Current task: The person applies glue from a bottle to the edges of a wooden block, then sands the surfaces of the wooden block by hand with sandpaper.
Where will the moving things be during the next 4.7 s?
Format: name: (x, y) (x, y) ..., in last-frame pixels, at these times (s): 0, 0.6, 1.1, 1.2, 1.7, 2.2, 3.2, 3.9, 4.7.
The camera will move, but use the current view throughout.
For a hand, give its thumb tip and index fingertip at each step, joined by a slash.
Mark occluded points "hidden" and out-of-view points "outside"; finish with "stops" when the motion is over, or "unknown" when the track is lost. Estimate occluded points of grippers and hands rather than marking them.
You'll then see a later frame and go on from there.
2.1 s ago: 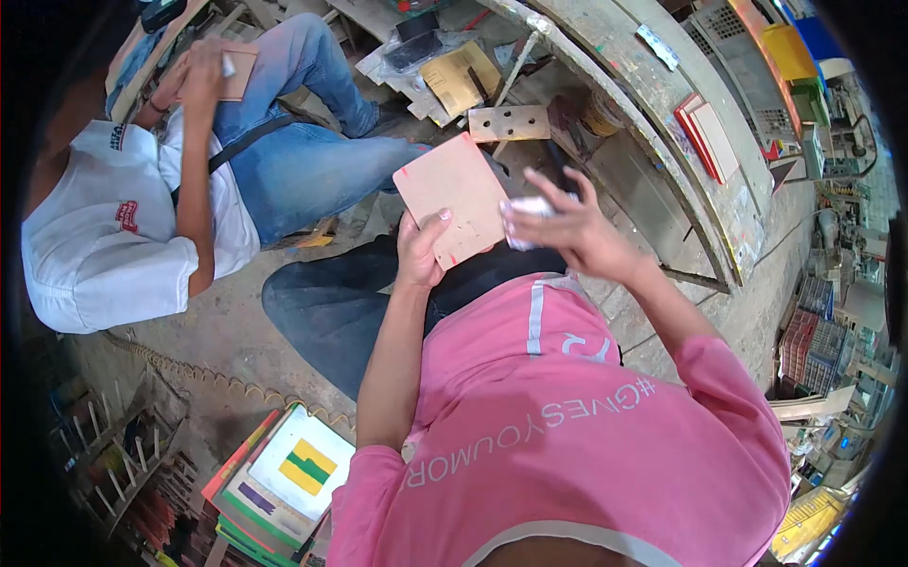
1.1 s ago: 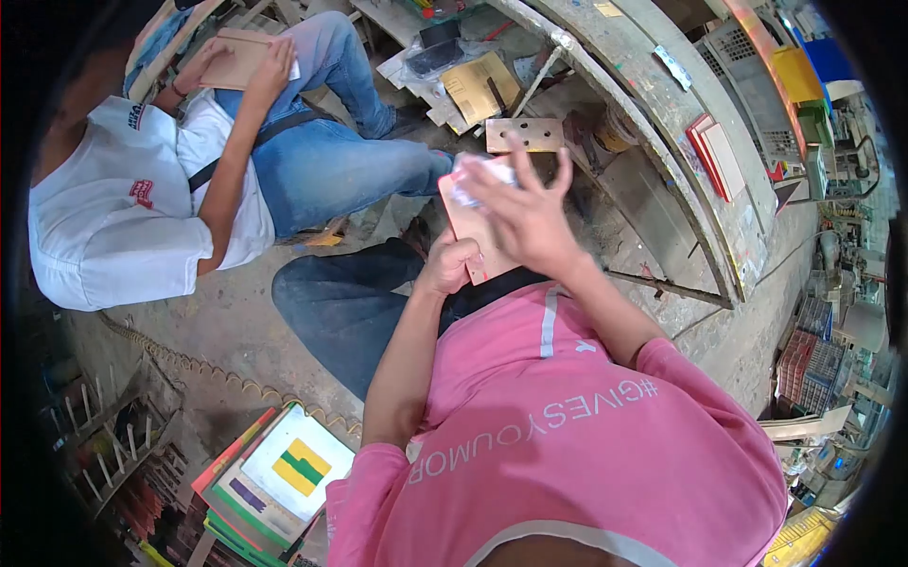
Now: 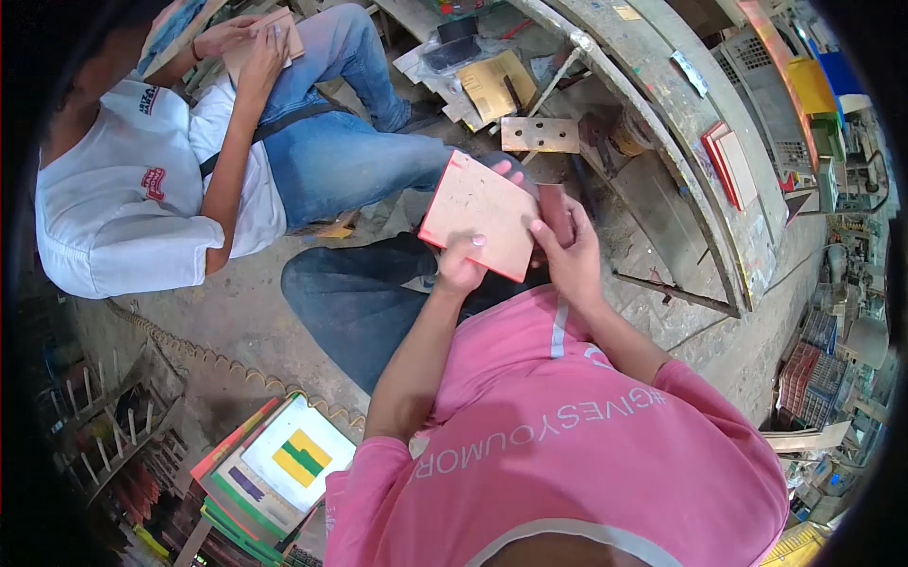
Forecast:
square wooden block with red edges: (481, 215) (499, 249) (473, 235) (474, 230) (447, 217) (498, 213) (495, 228) (489, 213) (482, 214)
folded sandpaper with white backing: (555, 213) (455, 213) (545, 163) (585, 140) (564, 234) (578, 195) (567, 169) (507, 151) (480, 150)
left hand: (476, 231)/(481, 159) (429, 214)/(495, 188) (395, 211)/(487, 171) (385, 206)/(489, 166) (362, 205)/(447, 154) (479, 196)/(479, 179) (414, 189)/(516, 174) (467, 203)/(475, 177) (466, 198)/(468, 175)
right hand: (538, 219)/(549, 205) (477, 233)/(444, 211) (556, 179)/(538, 149) (588, 165)/(574, 132) (583, 271)/(554, 244) (565, 204)/(561, 187) (569, 191)/(565, 154) (493, 188)/(491, 152) (485, 174)/(472, 141)

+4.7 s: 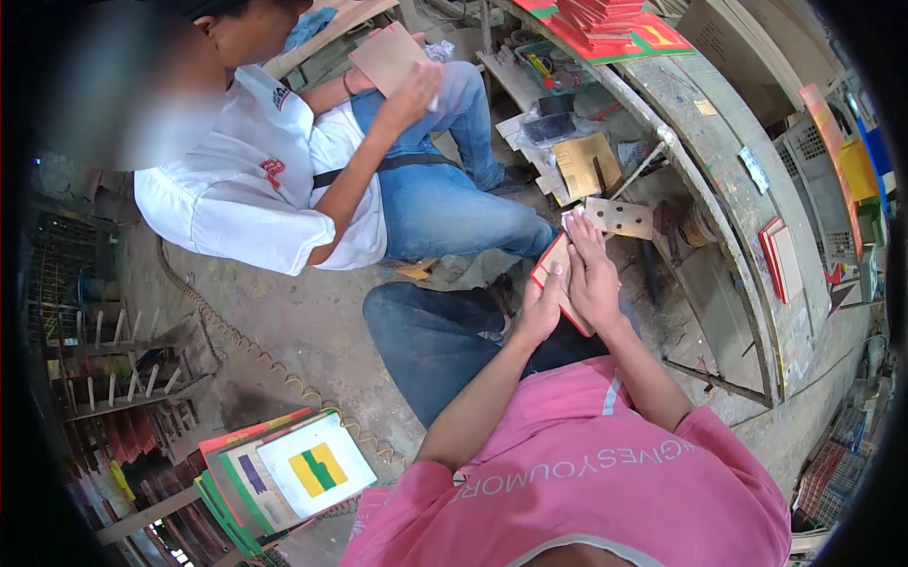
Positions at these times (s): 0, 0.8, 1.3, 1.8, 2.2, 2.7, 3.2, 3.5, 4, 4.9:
square wooden block with red edges: (567, 283) (568, 270) (555, 271) (550, 266) (545, 263) (538, 262) (536, 262) (553, 270) (559, 268) (550, 265)
folded sandpaper with white backing: (576, 228) (575, 241) (564, 259) (566, 264) (585, 244) (587, 248) (656, 251) (582, 241) (594, 234) (634, 224)
left hand: (556, 267)/(561, 247) (548, 268)/(557, 255) (538, 266)/(544, 252) (529, 261)/(537, 252) (521, 262)/(521, 249) (512, 262)/(511, 249) (500, 257)/(501, 240) (524, 263)/(525, 245) (537, 270)/(540, 253) (516, 267)/(514, 244)
right hand: (577, 249)/(571, 219) (573, 271)/(570, 236) (567, 286)/(562, 256) (565, 291)/(560, 264) (581, 269)/(582, 239) (584, 273)/(584, 245) (653, 266)/(652, 244) (582, 273)/(581, 240) (585, 266)/(586, 235) (631, 244)/(631, 217)

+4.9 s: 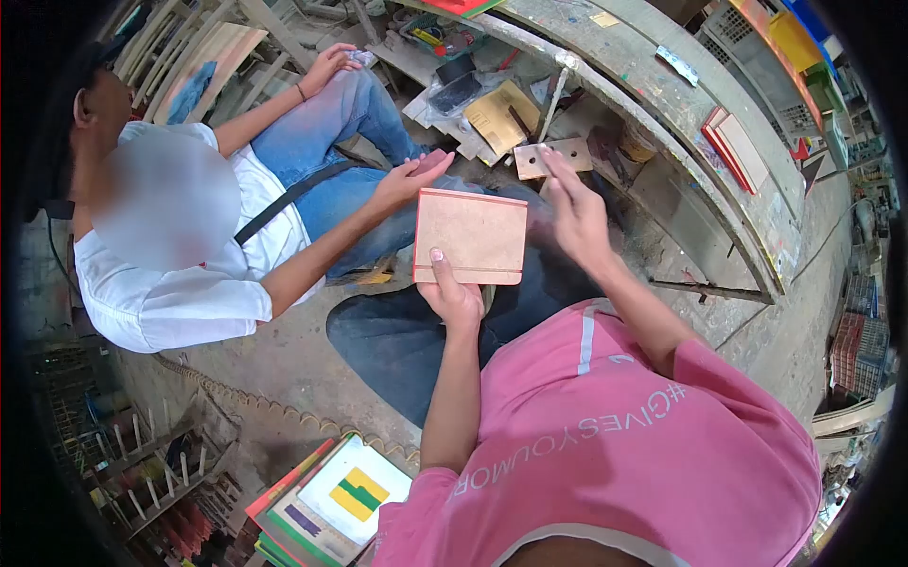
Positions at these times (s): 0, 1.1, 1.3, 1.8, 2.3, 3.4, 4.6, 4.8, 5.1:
square wooden block with red edges: (471, 237) (550, 291) (527, 276) (503, 276) (486, 271) (440, 270) (445, 260) (439, 264) (452, 248)
folded sandpaper with white backing: (548, 164) (533, 179) (515, 231) (466, 225) (459, 259) (406, 268) (418, 229) (447, 157) (422, 205)
left hand: (435, 252)/(429, 229) (493, 238)/(546, 223) (475, 234)/(517, 208) (461, 243)/(480, 215) (435, 242)/(459, 210) (377, 278)/(409, 225) (380, 272)/(409, 222) (367, 274)/(402, 212) (428, 251)/(418, 219)
right hand: (551, 186)/(542, 158) (541, 208)/(532, 178) (528, 266)/(513, 238) (480, 250)/(460, 220) (479, 289)/(459, 263) (435, 291)/(413, 265) (445, 247)/(426, 219) (455, 170)/(443, 157) (438, 231)/(416, 207)

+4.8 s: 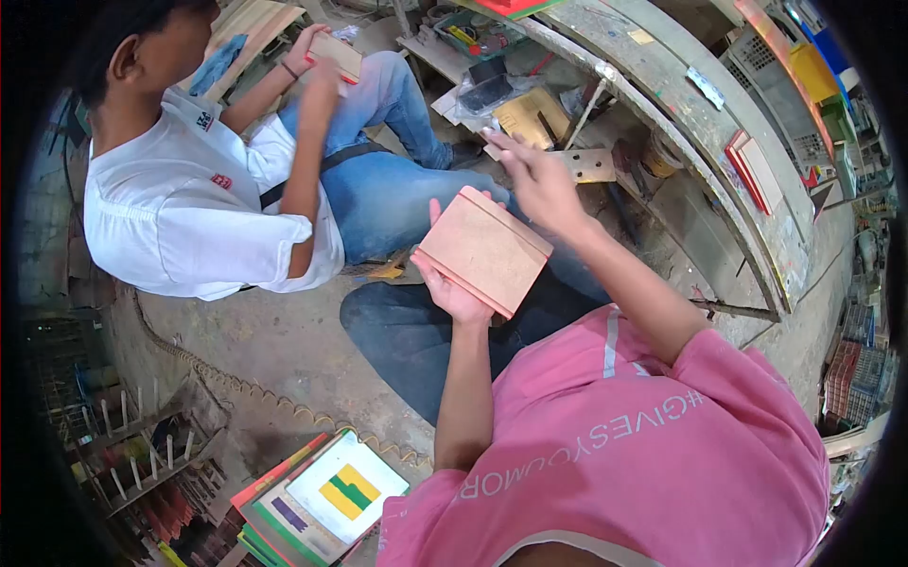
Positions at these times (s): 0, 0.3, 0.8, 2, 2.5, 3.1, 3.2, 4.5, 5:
square wooden block with red edges: (484, 252) (494, 238) (492, 233) (480, 235) (454, 234) (447, 230) (440, 236) (476, 245) (615, 246)
folded sandpaper with white backing: (498, 147) (471, 191) (463, 215) (486, 189) (465, 197) (475, 183) (469, 207) (559, 198) (697, 201)
left hand: (409, 255)/(448, 197) (472, 238)/(460, 207) (456, 234)/(460, 208) (456, 244)/(457, 218) (432, 246)/(431, 218) (425, 250)/(418, 222) (419, 256)/(414, 227) (412, 285)/(415, 231) (584, 218)/(568, 199)
right hand: (506, 160)/(492, 148) (484, 219)/(464, 193) (476, 227)/(458, 198) (497, 220)/(480, 190) (481, 229)/(465, 204) (489, 208)/(474, 184) (485, 240)/(468, 215) (601, 217)/(552, 206) (712, 219)/(667, 166)

